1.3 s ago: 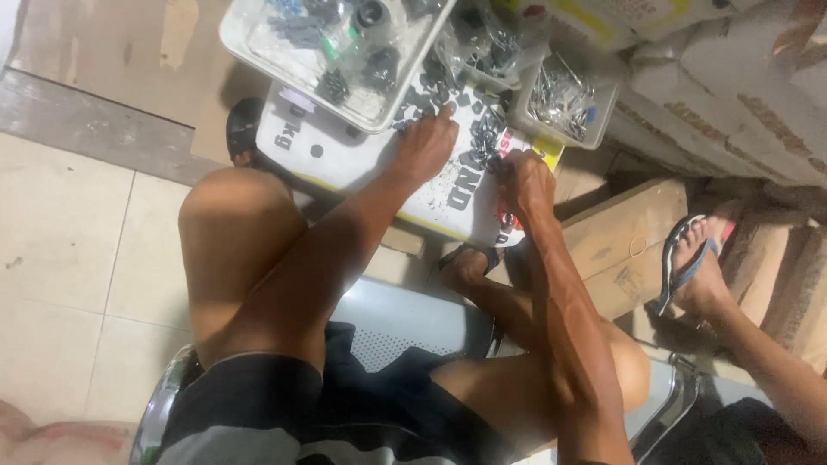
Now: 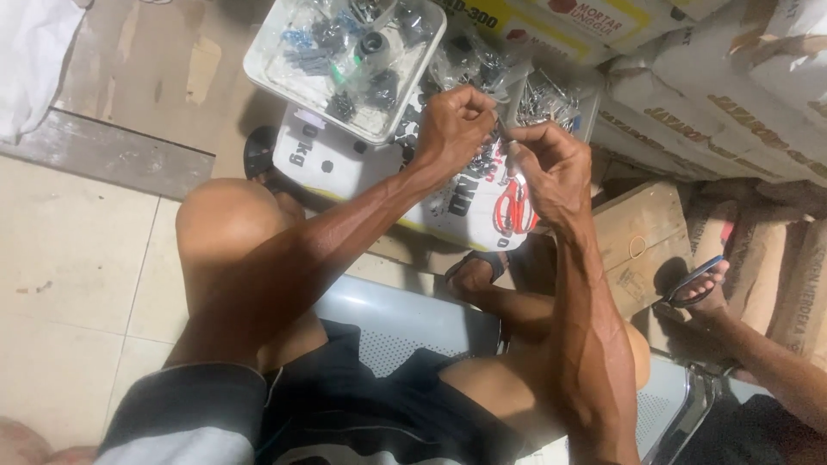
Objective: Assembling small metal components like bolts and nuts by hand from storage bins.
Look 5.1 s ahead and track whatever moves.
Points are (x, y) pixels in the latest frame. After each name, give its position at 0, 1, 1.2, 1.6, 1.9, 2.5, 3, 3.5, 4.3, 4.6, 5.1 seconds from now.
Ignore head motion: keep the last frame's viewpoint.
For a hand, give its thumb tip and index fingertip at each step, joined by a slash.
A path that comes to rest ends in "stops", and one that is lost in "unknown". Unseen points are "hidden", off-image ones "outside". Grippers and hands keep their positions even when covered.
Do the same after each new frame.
small black washer: hidden hidden hidden hidden hidden (508, 110) (517, 127) (520, 138) hidden hidden hidden
left hand: (492, 114)/(498, 109) (429, 151)/(428, 145) (426, 150)/(427, 149) (435, 152)/(437, 157) (447, 145)/(448, 141) (499, 118)/(503, 106) (507, 124)/(514, 120) (509, 141)/(523, 140) (427, 140)/(431, 131) (433, 126)/(436, 108) (454, 115)/(451, 110)
right hand: (517, 148)/(510, 135) (501, 179)/(504, 170) (504, 175)/(507, 162) (523, 180)/(522, 180) (516, 194)/(520, 187) (531, 149)/(527, 122) (533, 151)/(529, 134) (527, 139)/(525, 130) (504, 193)/(507, 181) (501, 187)/(502, 181) (512, 188)/(509, 181)

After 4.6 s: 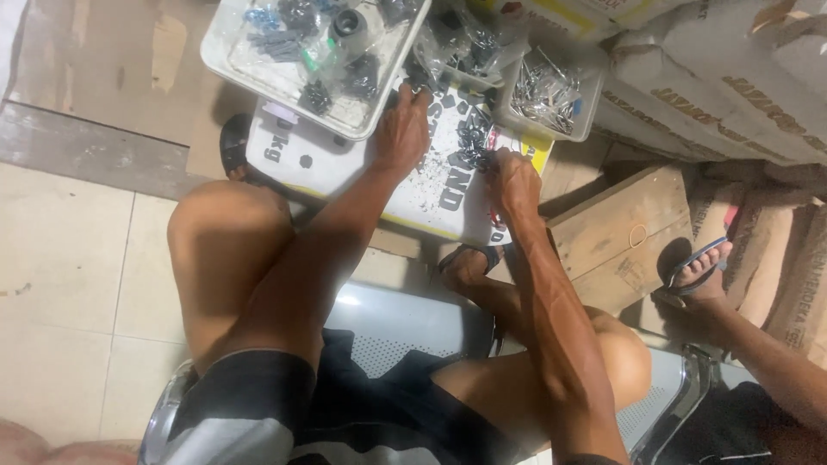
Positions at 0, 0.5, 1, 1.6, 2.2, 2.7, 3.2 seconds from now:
small black washer: hidden hidden (499, 95) (501, 119) hidden hidden hidden
small metal screw: hidden hidden (546, 143) (510, 136) hidden hidden hidden
left hand: (420, 112)/(423, 91) (442, 99)/(439, 92) (492, 111)/(498, 86) (491, 118)/(500, 107) (459, 178)/(454, 169) (453, 254)/(447, 254) (418, 281)/(461, 260)
right hand: (495, 175)/(496, 169) (506, 178)/(503, 170) (549, 161)/(556, 131) (517, 145)/(516, 126) (492, 149)/(491, 145) (488, 137)/(482, 138) (403, 135)/(399, 125)

